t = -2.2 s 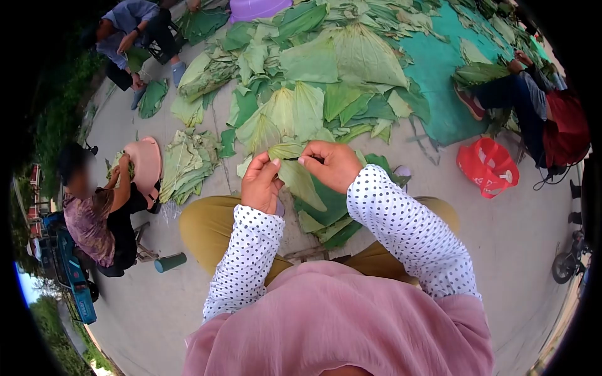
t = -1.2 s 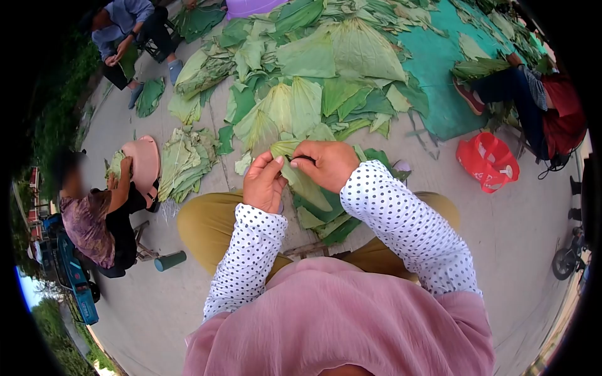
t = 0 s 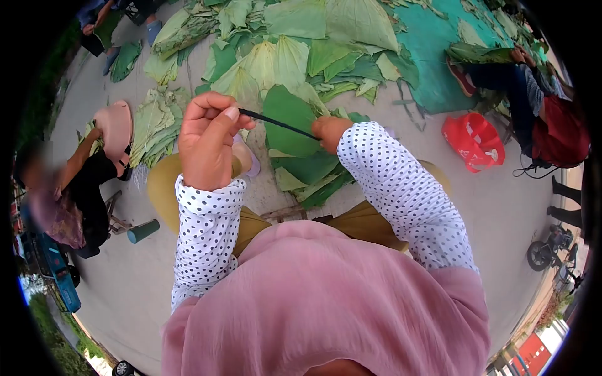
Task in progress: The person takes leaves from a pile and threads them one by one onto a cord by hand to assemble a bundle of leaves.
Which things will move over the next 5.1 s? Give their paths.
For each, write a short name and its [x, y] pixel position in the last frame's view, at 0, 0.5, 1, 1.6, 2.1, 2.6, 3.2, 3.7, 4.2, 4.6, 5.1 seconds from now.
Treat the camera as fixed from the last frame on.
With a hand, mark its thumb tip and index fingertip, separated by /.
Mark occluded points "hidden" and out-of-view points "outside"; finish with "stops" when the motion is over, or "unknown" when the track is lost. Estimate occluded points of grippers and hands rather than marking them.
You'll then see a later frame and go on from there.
black cord: [278, 123] [280, 106] [309, 83] [306, 75] [313, 75] [319, 97] [328, 105] [312, 110] [292, 117] [286, 141] [304, 99]
folded green leaf: [288, 120] [299, 157] [299, 157] [299, 157] [299, 157] [299, 157] [299, 157] [299, 157] hidden hidden hidden
folded olive-green leaf: [235, 85] [235, 85] [234, 77] [248, 86] [296, 107] [301, 131] [306, 142] [298, 124] [289, 138] [315, 142] [313, 119]
left hand: [230, 110]/[226, 100] [261, 93]/[262, 84] [235, 87]/[229, 84] [239, 72]/[233, 70] [290, 81]/[286, 67] [304, 104]/[299, 78] [296, 114]/[301, 94] [298, 108]/[298, 101] [256, 104]/[260, 95] [227, 135]/[231, 125] [271, 78]/[275, 78]
right hand: [320, 141]/[314, 131] [289, 121]/[280, 122] [323, 82]/[315, 82] [315, 79]/[307, 76] [322, 84]/[319, 90] [318, 101]/[319, 106] [320, 106]/[323, 109] [309, 114]/[300, 91] [311, 136]/[309, 130] [346, 155]/[345, 152] [313, 108]/[312, 115]

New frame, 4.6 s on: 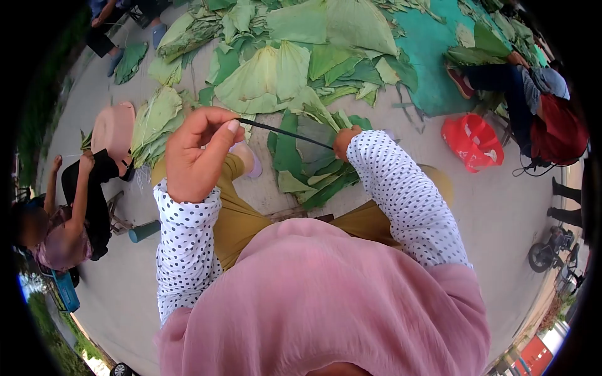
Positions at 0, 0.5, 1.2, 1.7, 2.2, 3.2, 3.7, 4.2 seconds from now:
black cord: [284, 133] [302, 97] [308, 83] [306, 92] [304, 97] [317, 78] [314, 73] [328, 93]
folded olive-green leaf: [313, 143] [311, 121] [311, 121] [311, 121] [311, 121] hidden hidden hidden
folded green leaf: hidden hidden hidden hidden [257, 113] [240, 110] [260, 101] [278, 125]
yellow-green leaf: hidden hidden hidden hidden [277, 117] [283, 99] stops
left hand: [230, 126]/[234, 117] [271, 79]/[275, 79] [281, 73]/[251, 67] [241, 56]/[231, 50] [258, 116]/[255, 103] [246, 57]/[245, 51] [258, 68]/[257, 55] [289, 91]/[287, 73]
right hand: [343, 155]/[342, 153] [310, 105]/[309, 112] [313, 86]/[307, 88] [313, 95]/[307, 98] [306, 102]/[305, 101] [323, 85]/[317, 87] [322, 81]/[320, 88] [317, 93]/[317, 98]

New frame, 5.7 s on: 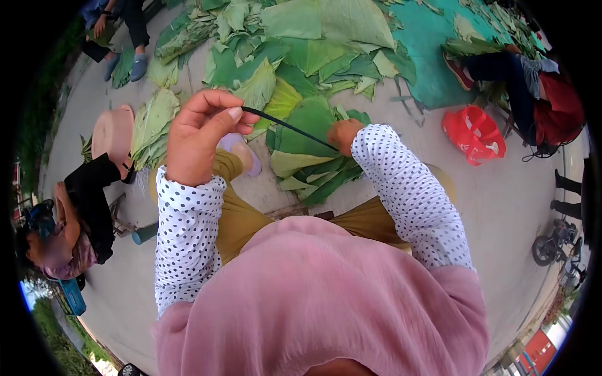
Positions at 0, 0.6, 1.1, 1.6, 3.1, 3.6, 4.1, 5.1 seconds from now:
black cord: [287, 126] [298, 80] [295, 81] [294, 86] [327, 103] stops
folded green leaf: [306, 127] [303, 141] [303, 141] [303, 141] hidden hidden hidden hidden
folded green leaf: [256, 89] [264, 77] [262, 76] [276, 116] [284, 130] [283, 133] [279, 135] [274, 127]
left hand: [237, 113]/[239, 105] [264, 77]/[258, 71] [262, 74]/[255, 68] [277, 94]/[270, 84] [304, 108]/[298, 96] [305, 107]/[301, 95] [307, 104]/[303, 94] [307, 109]/[302, 101]
right hand: [336, 147]/[326, 141] [306, 89]/[302, 92] [304, 84]/[304, 89] [300, 93]/[302, 97] [319, 102]/[324, 103] [318, 103]/[324, 106] [318, 105]/[326, 107] [322, 109]/[325, 111]

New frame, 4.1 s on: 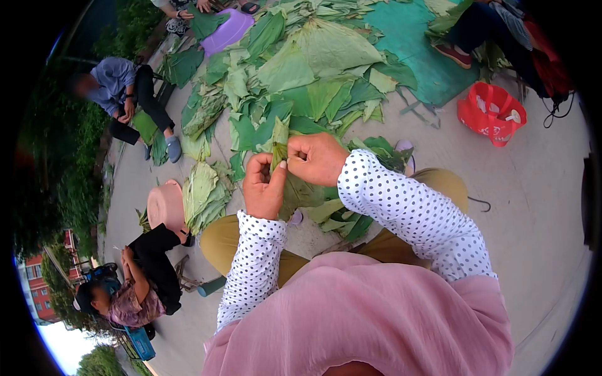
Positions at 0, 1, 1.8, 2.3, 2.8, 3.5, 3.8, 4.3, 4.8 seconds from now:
black cord: [300, 156] [302, 158] hidden hidden [284, 186] [292, 161] [290, 152] [286, 152] [284, 144]
folded green leaf: [293, 186] [290, 179] [287, 175] [302, 182] [314, 172] [337, 176] stops
folded green leaf: hidden hidden hidden hidden [270, 146] [270, 146] [277, 131] [273, 133] [289, 169]
left hand: [284, 165]/[277, 158] [286, 168]/[279, 163] [276, 164]/[276, 153] [278, 166]/[278, 164] [241, 176]/[242, 175] [281, 156]/[283, 156] [278, 130]/[275, 127] [271, 131]/[264, 126] [258, 145]/[263, 136]
right hand: [291, 163]/[300, 161] [295, 166]/[300, 165] [294, 159]/[297, 159] [293, 170]/[283, 162] [345, 184]/[338, 179] [296, 168]/[299, 172] [295, 155]/[292, 155] [291, 155]/[290, 156] [292, 148]/[294, 150]

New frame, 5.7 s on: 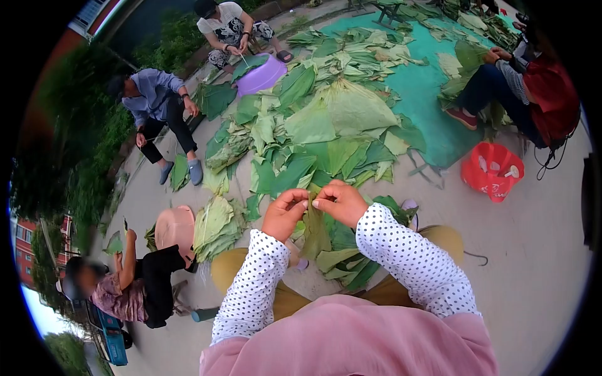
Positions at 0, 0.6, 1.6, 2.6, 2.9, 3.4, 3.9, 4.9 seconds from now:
black cord: [323, 215] [333, 231] [304, 221] [318, 188] [318, 184] [314, 199] [317, 201] [312, 215]
folded green leaf: [313, 226] [321, 241] [334, 218] [328, 207] [328, 207] hidden hidden hidden
folded green leaf: hidden hidden [286, 199] [295, 156] [270, 163] [312, 216] [319, 228] [312, 230]
left hand: [304, 202]/[306, 194] [305, 213]/[302, 208] [275, 216]/[274, 215] [300, 157]/[296, 149] [253, 153]/[244, 149] [295, 202]/[292, 193] [309, 209]/[305, 198] [282, 210]/[278, 203]
right hand: [318, 202]/[321, 203] [317, 213]/[311, 199] [343, 233]/[335, 228] [326, 192]/[321, 191] [325, 191]/[318, 179] [318, 201]/[318, 196] [323, 204]/[326, 201] [340, 212]/[333, 211]

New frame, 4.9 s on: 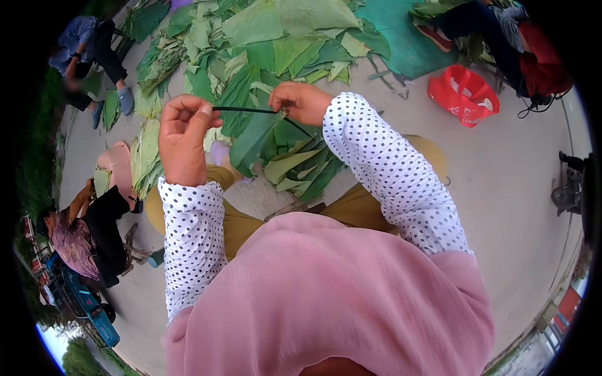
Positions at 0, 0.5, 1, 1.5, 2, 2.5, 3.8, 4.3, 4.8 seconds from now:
black cord: [249, 110] [244, 130] [250, 96] [255, 88] [244, 86] [267, 93] [251, 112] [251, 129] [248, 121]
folded green leaf: [254, 136] [283, 141] [283, 141] [283, 141] [283, 141] hidden hidden hidden hidden
folded green leaf: [237, 92] [237, 92] [233, 84] [232, 91] [228, 95] [254, 119] [273, 135] [273, 121] [265, 86]
yellow-green leaf: [254, 98] [254, 98] [254, 98] [254, 98] [254, 98] [254, 98] [254, 98] [254, 98] [240, 90]
left hand: [205, 108]/[199, 99] [217, 124]/[212, 116] [253, 92]/[248, 85] [251, 84]/[242, 74] [215, 93]/[210, 83] [245, 111]/[232, 86] [214, 103]/[218, 103] [215, 122]/[217, 120] [255, 98]/[255, 95]
right hand: [288, 109]/[279, 106] [279, 131]/[265, 123] [256, 100]/[256, 101] [260, 89]/[258, 91] [252, 92]/[255, 92] [256, 97]/[263, 96] [277, 109]/[270, 104] [298, 128]/[289, 124] [251, 125]/[253, 124]

